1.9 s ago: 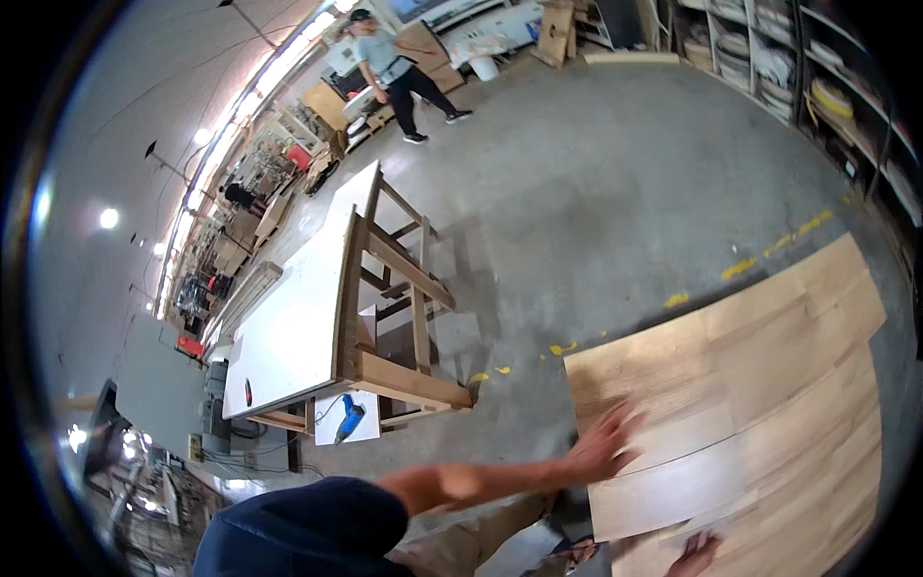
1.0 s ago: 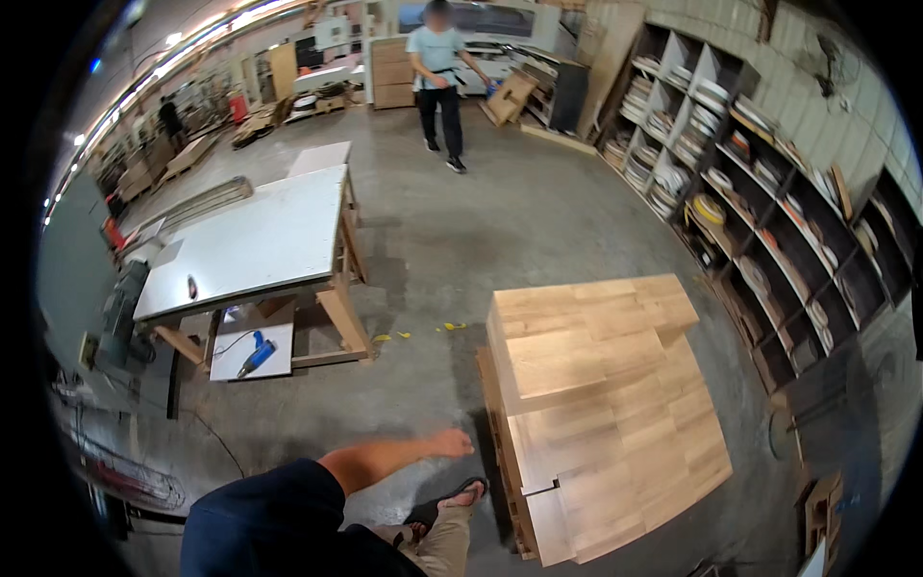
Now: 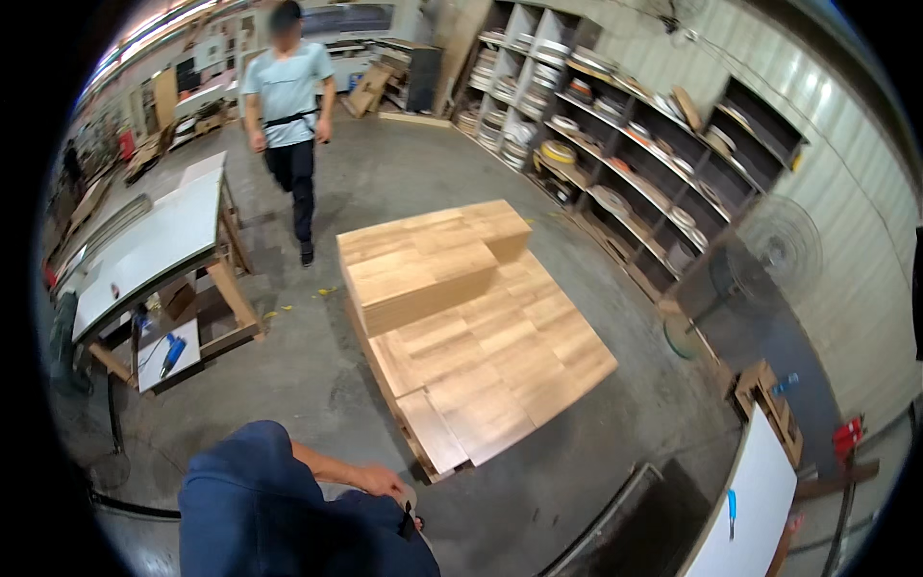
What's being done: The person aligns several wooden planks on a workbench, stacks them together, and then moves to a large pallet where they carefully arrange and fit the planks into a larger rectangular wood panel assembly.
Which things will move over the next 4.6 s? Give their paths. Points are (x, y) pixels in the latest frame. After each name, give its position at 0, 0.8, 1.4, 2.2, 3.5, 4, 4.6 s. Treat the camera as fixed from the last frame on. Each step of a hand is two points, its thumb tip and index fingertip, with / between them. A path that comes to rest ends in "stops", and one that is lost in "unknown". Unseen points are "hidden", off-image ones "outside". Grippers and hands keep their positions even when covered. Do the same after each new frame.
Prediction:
left hand: (398, 504)/(399, 503) (524, 553)/(516, 554) (655, 563)/(654, 560) (635, 576)/outside outside (650, 571)/(643, 572) (654, 564)/(645, 565)
right hand: outside outside/(524, 573) outside outside outside outside/(629, 574) (645, 572)/(639, 570)

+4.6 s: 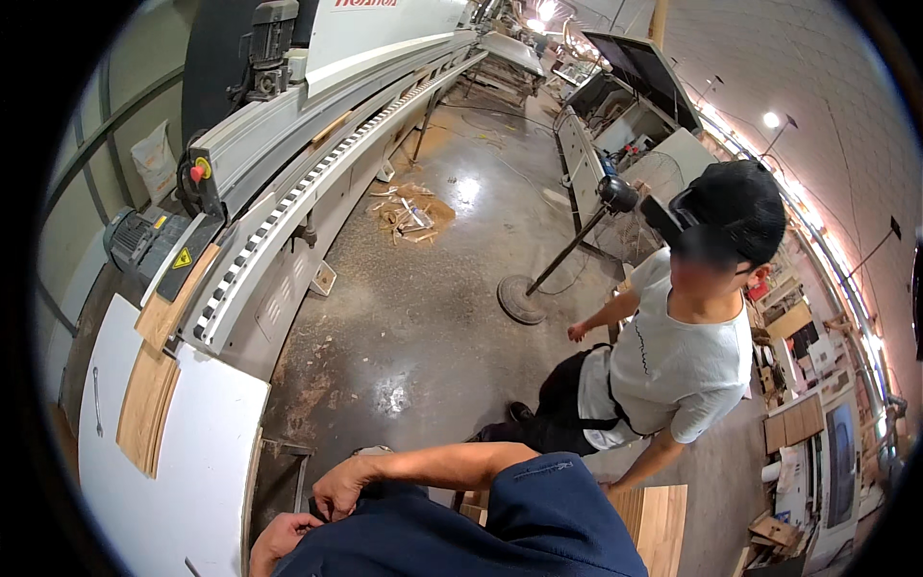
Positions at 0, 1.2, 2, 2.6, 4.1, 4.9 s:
stack of short wooden planks: (147, 408) (147, 408) (154, 424) (142, 425) (156, 411) (157, 431)
short oak-look plank: (173, 300) (173, 300) (172, 322) (163, 399) hidden hidden
short oak-look plank: hidden hidden (219, 234) (219, 234) (163, 408) hidden
left hand: (320, 537)/(324, 531) (261, 522)/(262, 516) (142, 450)/(147, 458) (156, 450)/(140, 455) (143, 467)/(136, 463) (164, 484)/(139, 481)
right hand: (340, 526)/(347, 525) (308, 509)/(309, 509) (177, 378)/(177, 365) (179, 391)/(183, 396) (193, 358)/(197, 362) (186, 396)/(174, 363)

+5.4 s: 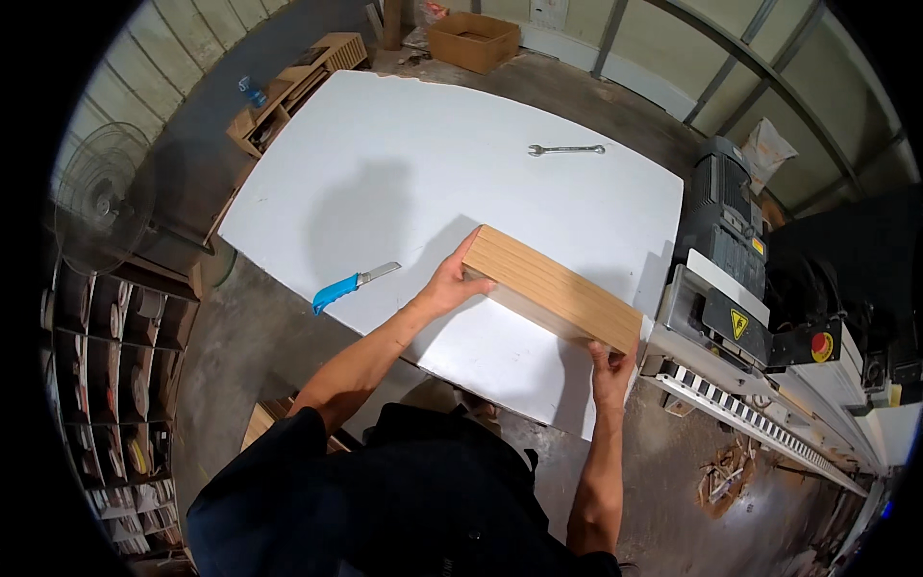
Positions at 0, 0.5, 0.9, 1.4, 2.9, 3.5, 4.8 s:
stack of short wooden planks: (551, 293) (549, 289) (547, 297) (573, 297) (380, 540) outside outside
left hand: (493, 287)/(485, 231) (480, 286)/(476, 232) (479, 294)/(475, 242) (499, 312)/(497, 259) (405, 570)/(402, 568) outside outside
right hand: (590, 344)/(629, 318) (593, 343)/(633, 312) (596, 354)/(624, 326) (651, 349)/(655, 334) (344, 507)/(342, 502) (347, 566)/(347, 561) (334, 567)/(331, 564)

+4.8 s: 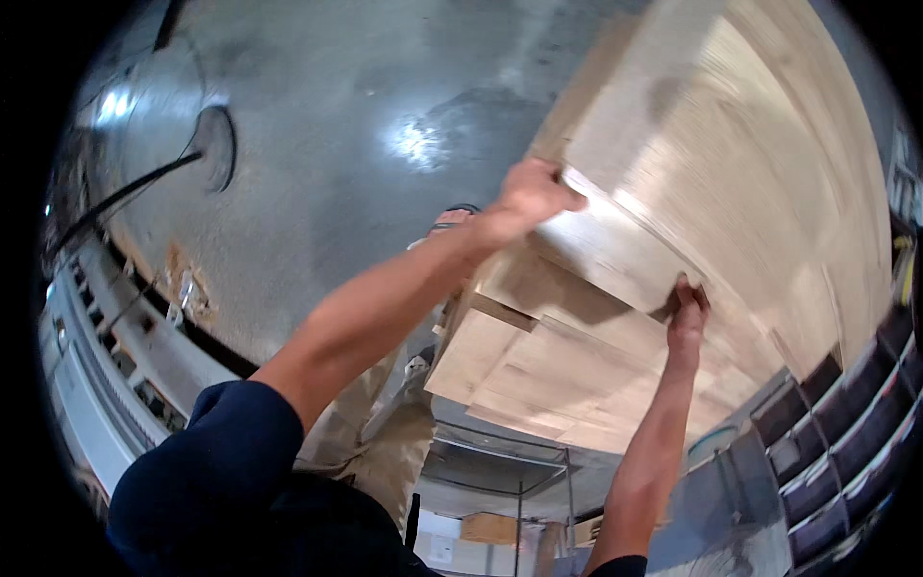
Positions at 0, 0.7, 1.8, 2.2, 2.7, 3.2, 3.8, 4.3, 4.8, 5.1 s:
blue-handled knife: outside outside outside outside outside outside outside (487, 576) (431, 570) (411, 569)
short oak-look plank: hidden hidden (341, 564) (341, 564) (341, 564) (361, 569) (418, 575) (431, 572) (438, 576) (439, 576)
left hand: (577, 201)/(558, 188) (338, 299)/(334, 302) (301, 383)/(295, 377) (411, 413)/(403, 403) (483, 458)/(480, 447) (406, 572)/(406, 567) (446, 570)/(447, 566) (495, 572)/(498, 574) (430, 565)/(436, 558) (407, 560)/(420, 561)
right hand: (677, 274)/(682, 275) (519, 391)/(537, 379) (364, 498)/(365, 489) (399, 529)/(402, 522) (353, 558)/(360, 555) (377, 558)/(379, 556) (397, 562)/(400, 557) (406, 562)/(413, 568) (430, 560)/(436, 566) unknown

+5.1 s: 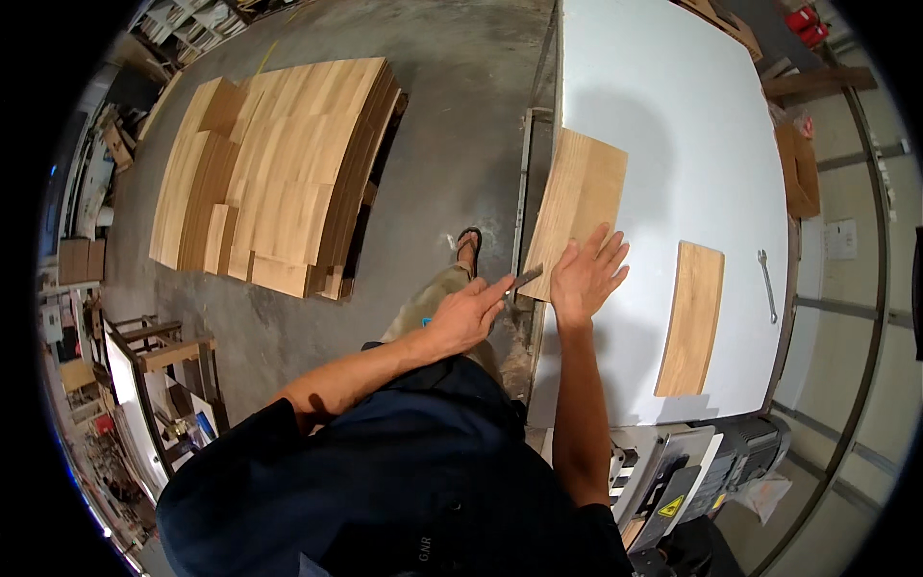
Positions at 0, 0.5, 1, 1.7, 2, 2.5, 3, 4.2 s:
blue-handled knife: (505, 293) (506, 306) (507, 292) (525, 227) (533, 202) (544, 164) (561, 109) (507, 164)
left hand: (498, 304)/(509, 275) (502, 319)/(513, 290) (505, 303)/(515, 275) (522, 241)/(531, 216) (529, 216)/(537, 193) (540, 177)/(548, 158) (554, 124)/(563, 107) (512, 191)/(544, 178)

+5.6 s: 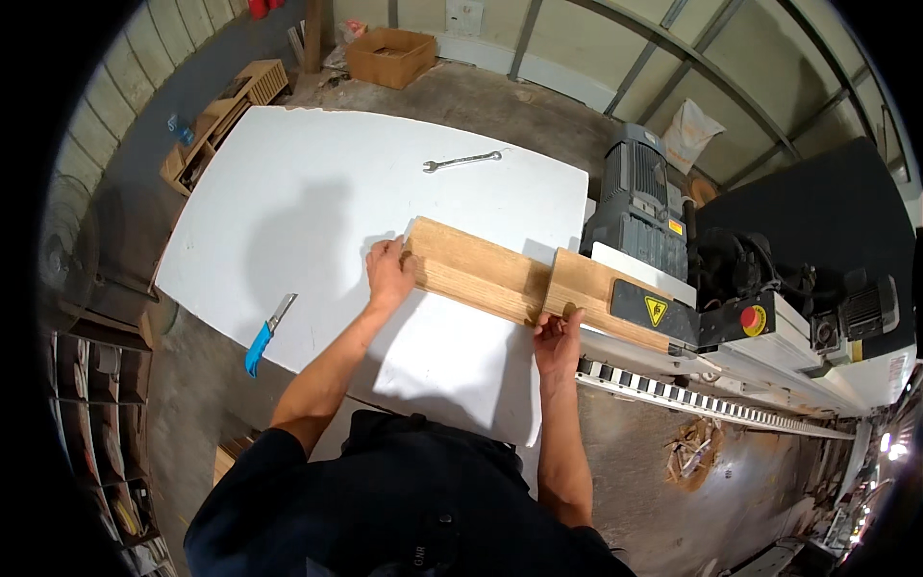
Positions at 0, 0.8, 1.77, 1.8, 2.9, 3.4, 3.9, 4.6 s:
short oak-look plank: (598, 296) (476, 270) (451, 313) stops
short oak-look plank: hidden hidden hidden hidden (618, 314) (618, 314) (618, 314) (523, 327)
left hand: (417, 259)/(410, 243) (410, 248)/(410, 242) (396, 343)/(381, 295) (398, 343)/(383, 294) unknown
right hand: (572, 311)/(558, 310) (539, 324)/(539, 331) (503, 360)/(522, 330) (505, 360)/(524, 329) (512, 318)/(538, 297) (526, 293)/(530, 302) (548, 313)/(542, 306) (530, 343)/(522, 344)

